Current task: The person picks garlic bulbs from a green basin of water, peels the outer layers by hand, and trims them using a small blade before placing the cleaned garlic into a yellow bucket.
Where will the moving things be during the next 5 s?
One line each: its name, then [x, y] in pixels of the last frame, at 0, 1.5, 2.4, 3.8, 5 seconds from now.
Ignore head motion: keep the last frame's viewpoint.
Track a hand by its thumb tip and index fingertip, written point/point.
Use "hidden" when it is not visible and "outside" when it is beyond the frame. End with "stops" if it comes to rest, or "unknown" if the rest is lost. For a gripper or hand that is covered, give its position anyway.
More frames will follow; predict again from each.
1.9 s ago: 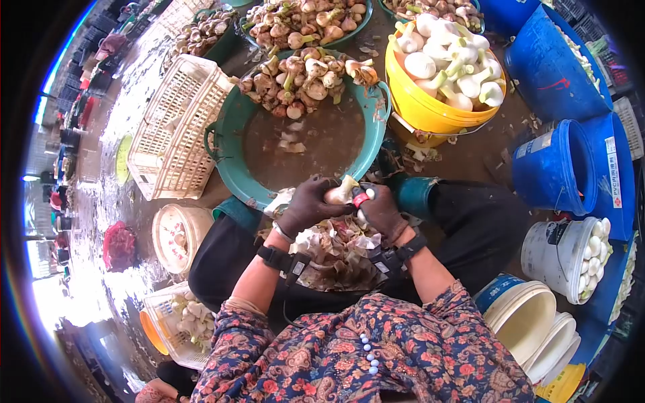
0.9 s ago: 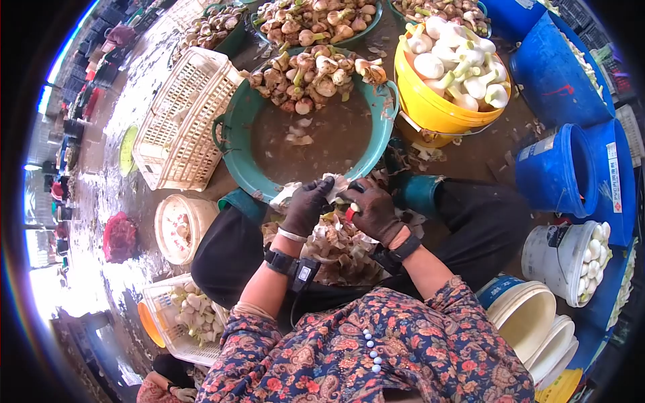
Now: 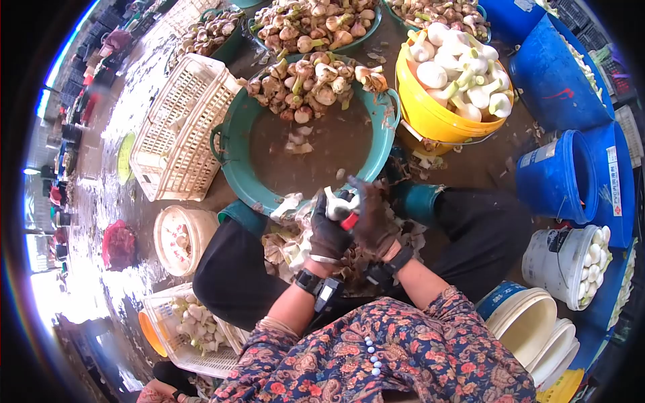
small blade with red band: [350, 221] [372, 199] [372, 199] hidden [389, 194]
large purple-tinged garlic bulb: [371, 79] [335, 191] [351, 206] [376, 195] [363, 188]
left hand: [320, 194]/[341, 188] [349, 209]/[336, 181] [347, 218]/[319, 185] [335, 272]/[335, 267] [350, 201]/[339, 204]
right hand: [339, 210]/[352, 181] [359, 191]/[358, 202] [356, 202]/[351, 192] [374, 194]/[372, 194] [366, 204]/[365, 184]

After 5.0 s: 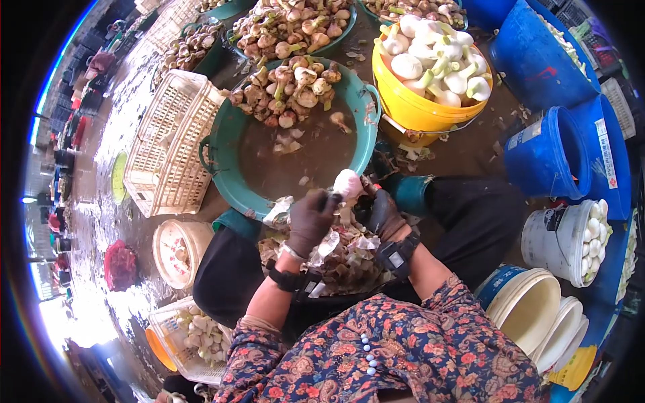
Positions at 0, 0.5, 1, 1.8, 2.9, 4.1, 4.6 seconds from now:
small blade with red band: [374, 187] [376, 176] [442, 107] [349, 167] [367, 193] [355, 211] [356, 208]
large purple-tinged garlic bulb: [348, 184] [349, 182] [450, 84] [444, 80] stops
slim garlic bulb: hidden hidden hidden hidden [341, 195] [336, 208] [327, 207]
left hand: [336, 198]/[326, 202] [353, 192]/[356, 180] [331, 175]/[322, 166] [346, 115]/[333, 119] [353, 214]/[342, 189] [336, 208]/[330, 198] [315, 208]/[321, 205]
right hand: [352, 200]/[350, 180] [368, 167]/[365, 169] [444, 99]/[450, 87] [347, 160]/[346, 152] [356, 190]/[347, 199] [346, 206]/[340, 200] [348, 201]/[345, 191]

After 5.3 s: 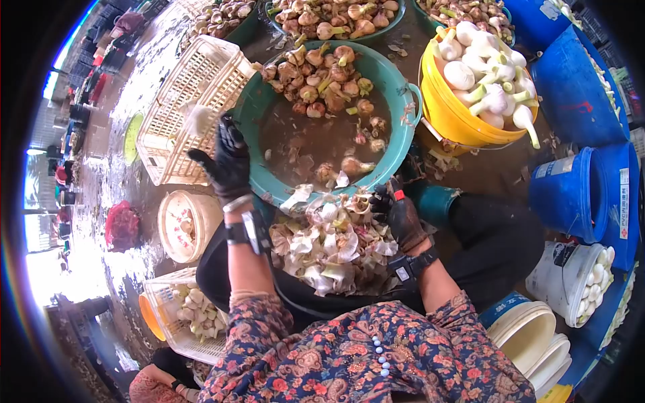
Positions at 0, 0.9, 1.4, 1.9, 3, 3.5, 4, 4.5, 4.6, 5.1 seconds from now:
small blade with red band: [398, 194] [376, 204] [399, 201] [388, 214] hidden [423, 177] [454, 68] [388, 194] [389, 200] [388, 211]
green-stemmed garlic bulb: [326, 173] [358, 201] [376, 205] [365, 208] [391, 184] [402, 176] [465, 44] hidden hidden hidden
large garlic bulb with thick stem: [354, 166] [354, 166] [354, 166] [354, 166] [354, 166] [354, 166] [358, 158] [370, 200] [371, 202] [370, 213]
left hand: [193, 152]/[221, 117] [370, 214]/[358, 189] [372, 219]/[361, 192] [343, 199]/[349, 195] [333, 231]/[320, 222] [360, 179]/[349, 164] [362, 166]/[360, 159] [375, 213]/[364, 180] [375, 215]/[363, 184] [377, 225]/[367, 195]
right hand: [392, 180]/[375, 190] [373, 193]/[374, 203] [395, 193]/[372, 196] [374, 207]/[364, 191] [409, 178]/[390, 176] [419, 163]/[419, 164] [454, 61]/[458, 49] [382, 184]/[387, 191] [385, 188]/[385, 195] [381, 200]/[380, 198]

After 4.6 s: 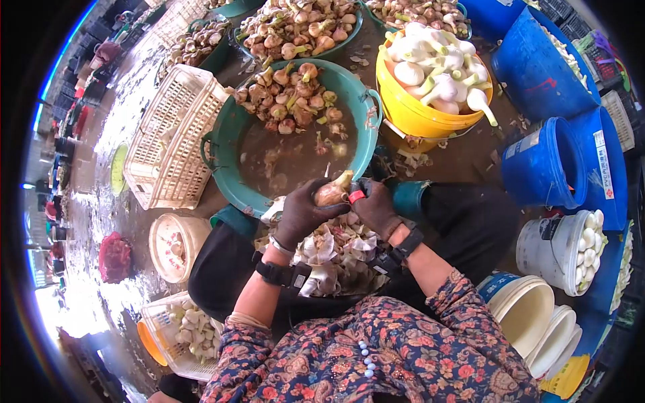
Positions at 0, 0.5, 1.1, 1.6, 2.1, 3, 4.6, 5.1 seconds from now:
small blade with red band: [356, 195] [356, 205] [366, 190] [356, 196] [357, 195] [353, 211] stops
large garlic bulb with thick stem: [332, 192] [332, 203] [346, 200] [342, 212] [345, 204] [337, 212] [330, 223] [330, 212]
left hand: [342, 208]/[329, 182] [346, 217]/[334, 193] [342, 209]/[322, 177] [330, 206]/[329, 203] [327, 205]/[327, 206] [325, 218]/[327, 232] [302, 219]/[301, 207] [321, 216]/[327, 229]
right hand: [350, 184]/[353, 191] [348, 195]/[348, 195] [346, 199]/[338, 191] [345, 209]/[337, 199] [346, 193]/[334, 192] [338, 208]/[332, 208] [333, 216]/[322, 212] [336, 210]/[328, 203]

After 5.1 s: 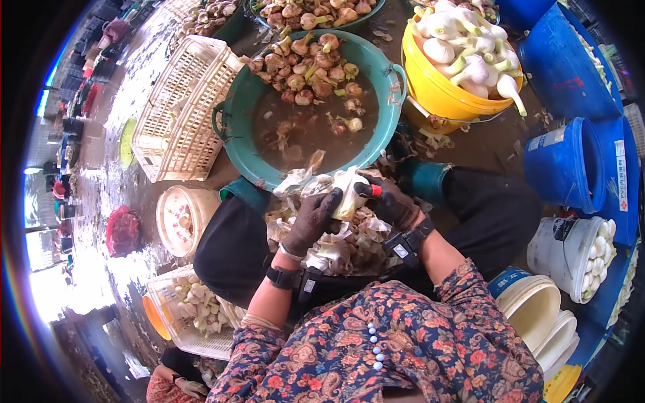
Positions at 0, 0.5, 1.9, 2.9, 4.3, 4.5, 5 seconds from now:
small blade with red band: [375, 190] [376, 193] hidden [391, 164] [387, 171] [365, 197] [369, 199]
large garlic bulb with thick stem: [349, 189] [347, 195] [373, 164] [366, 166] [463, 43] stops
small garlic bulb with thin stem: hidden hidden hidden hidden [351, 179] [354, 191] [351, 198]
left hand: [340, 193]/[345, 207] [297, 183]/[298, 176] [292, 201]/[304, 208] [334, 172]/[324, 169] [362, 192]/[353, 182] [363, 211]/[349, 197] [360, 214]/[350, 193]
right hand: [356, 188]/[347, 180] [353, 203]/[345, 182] [384, 161]/[371, 156] [387, 152]/[384, 158] [385, 161]/[392, 158] [357, 192]/[364, 193] [360, 189]/[363, 197]

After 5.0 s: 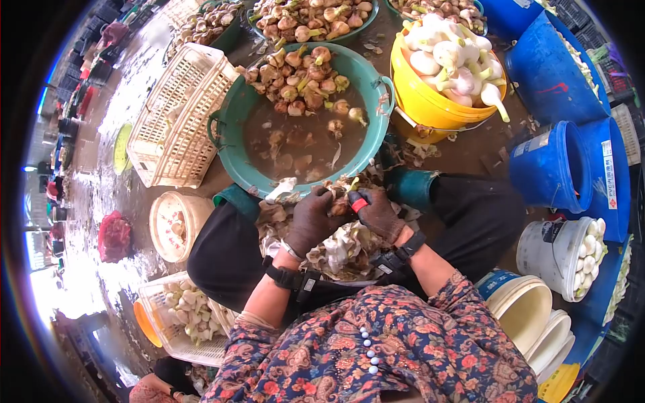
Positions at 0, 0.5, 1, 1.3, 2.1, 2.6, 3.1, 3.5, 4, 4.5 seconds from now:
small blade with red band: [358, 205] [365, 195] [355, 211] [356, 213] [367, 192] [356, 203] [359, 197] [351, 214] [347, 215] [351, 212]
left hand: [350, 218]/[339, 198] [357, 213]/[337, 184] [333, 202]/[333, 197] [327, 200]/[327, 193] [339, 207]/[329, 188] [342, 212]/[337, 195] [341, 207]/[323, 180] [327, 204]/[328, 204] [324, 204]/[326, 202] [323, 205]/[326, 213]
right hand: [349, 195]/[352, 203] [355, 190]/[340, 192] [340, 205]/[336, 195] [340, 211]/[331, 190] [355, 184]/[338, 191] [344, 196]/[341, 196] [348, 187]/[340, 203] [335, 211]/[334, 208] [334, 211]/[327, 198] [338, 207]/[332, 193]

